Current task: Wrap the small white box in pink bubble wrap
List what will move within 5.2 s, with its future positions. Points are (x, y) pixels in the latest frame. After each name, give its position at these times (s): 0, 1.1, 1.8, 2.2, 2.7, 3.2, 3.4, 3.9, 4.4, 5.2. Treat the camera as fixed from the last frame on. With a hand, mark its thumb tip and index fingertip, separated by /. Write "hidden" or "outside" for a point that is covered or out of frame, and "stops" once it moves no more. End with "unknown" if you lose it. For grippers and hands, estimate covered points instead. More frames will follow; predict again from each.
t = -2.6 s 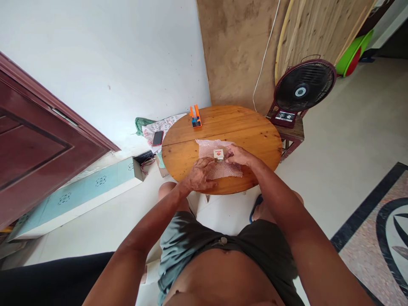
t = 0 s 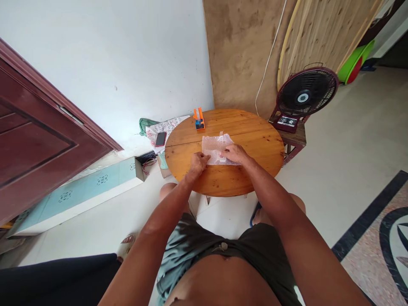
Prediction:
pink bubble wrap sheet: (218, 150) (222, 149) (224, 150) (224, 150) (227, 149) (230, 150) (230, 149) (228, 150) (228, 147) (223, 148)
left hand: (210, 156)/(208, 159) (218, 152)/(217, 155) (220, 156)/(222, 154) (221, 156)/(222, 154) (226, 162)/(226, 153) (228, 164)/(227, 154) (228, 163)/(228, 154) (230, 158)/(227, 158) (229, 156)/(227, 156) (229, 165)/(229, 156)
right hand: (219, 153)/(225, 156) (218, 154)/(225, 154) (225, 153)/(224, 154) (224, 153)/(224, 154) (223, 149)/(225, 152) (236, 148)/(237, 143) (240, 146)/(244, 142) (231, 152)/(234, 152) (232, 152)/(235, 155) (226, 147)/(226, 148)

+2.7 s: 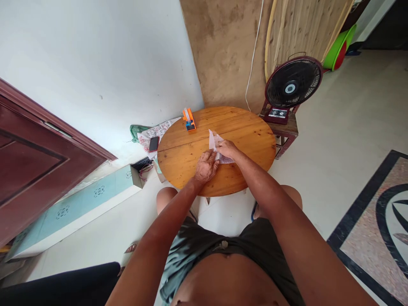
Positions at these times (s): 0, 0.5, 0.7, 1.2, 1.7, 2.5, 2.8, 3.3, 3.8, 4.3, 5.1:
left hand: (218, 161)/(217, 153) (220, 164)/(219, 154) (220, 162)/(219, 153) (222, 157)/(219, 157) (221, 155)/(219, 155) (221, 164)/(221, 155) (216, 166)/(220, 156) (211, 167)/(213, 152) (215, 165)/(218, 153) stops
right hand: (215, 149)/(217, 151) (228, 146)/(228, 141) (231, 144)/(235, 139) (223, 151)/(227, 151) (224, 151)/(227, 153) (217, 147)/(217, 148) (219, 146)/(215, 146) (216, 152)/(212, 147) (218, 153)/(216, 140) (218, 152)/(212, 149) (219, 140)/(221, 133)

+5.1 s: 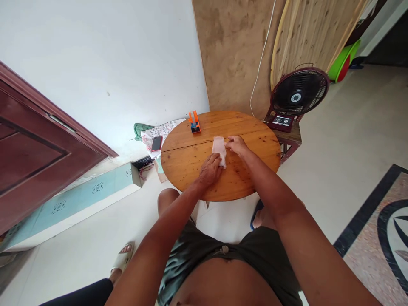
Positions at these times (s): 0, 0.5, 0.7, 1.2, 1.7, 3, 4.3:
pink bubble wrap sheet: (219, 151) (219, 151) (219, 151) (219, 152) (218, 161) stops
right hand: (224, 144)/(226, 138) (215, 146)/(217, 143) (214, 145)/(217, 143) (215, 147)/(220, 145) (215, 158)/(215, 160) (223, 156)/(217, 156) (225, 165)/(218, 158)

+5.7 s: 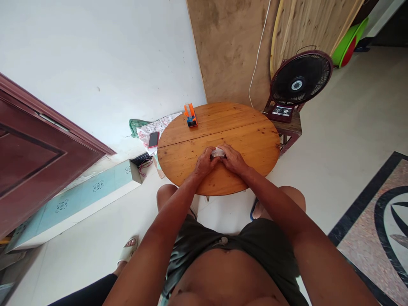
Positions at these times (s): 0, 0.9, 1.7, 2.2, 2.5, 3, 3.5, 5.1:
left hand: (218, 158)/(216, 149) (214, 159)/(210, 141) (217, 157)/(214, 146) (218, 159)/(215, 148) (218, 159)/(215, 149) (218, 160)/(216, 149) (216, 159)/(216, 150) (216, 161)/(213, 143)
right hand: (221, 158)/(217, 147) (222, 159)/(220, 141) (220, 160)/(219, 143) (219, 158)/(217, 147) (220, 158)/(217, 153) (221, 157)/(220, 158) (219, 160)/(218, 147) (222, 139)/(220, 142)

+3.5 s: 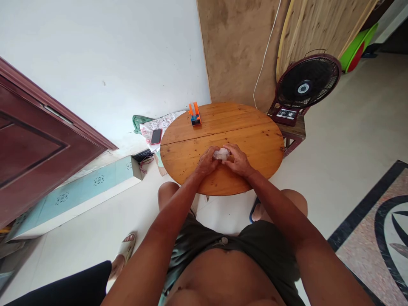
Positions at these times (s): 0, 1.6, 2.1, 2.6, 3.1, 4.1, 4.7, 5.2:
left hand: (219, 159)/(219, 150) (219, 161)/(217, 143) (220, 157)/(216, 150) (212, 152)/(209, 148) (209, 152)/(208, 148) (217, 146)/(216, 143) (213, 143)/(211, 143) (208, 139)/(207, 141)
right hand: (222, 160)/(223, 147) (226, 139)/(224, 142) (222, 135)/(222, 137) (230, 138)/(232, 132) (225, 147)/(225, 146) (229, 139)/(229, 139) (228, 140)/(229, 137) (231, 135)/(231, 137)

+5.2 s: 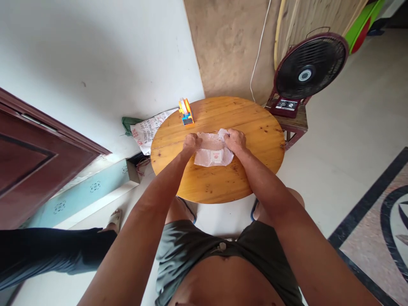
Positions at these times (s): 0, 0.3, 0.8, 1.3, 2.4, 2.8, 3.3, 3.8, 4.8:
pink bubble wrap sheet: (214, 149) (213, 148) (213, 149) (214, 153) (216, 163) stops
left hand: (201, 140)/(200, 142) (199, 141)/(198, 144) (199, 145)/(198, 141) (212, 169)/(213, 150) (213, 183)/(208, 156) unknown
right hand: (226, 135)/(227, 136) (231, 136)/(231, 135) (229, 141)/(228, 139) (225, 148)/(222, 144) (227, 161)/(225, 150) (227, 150)/(224, 141) (224, 148)/(224, 140) (224, 147)/(226, 140) (219, 159)/(216, 148)

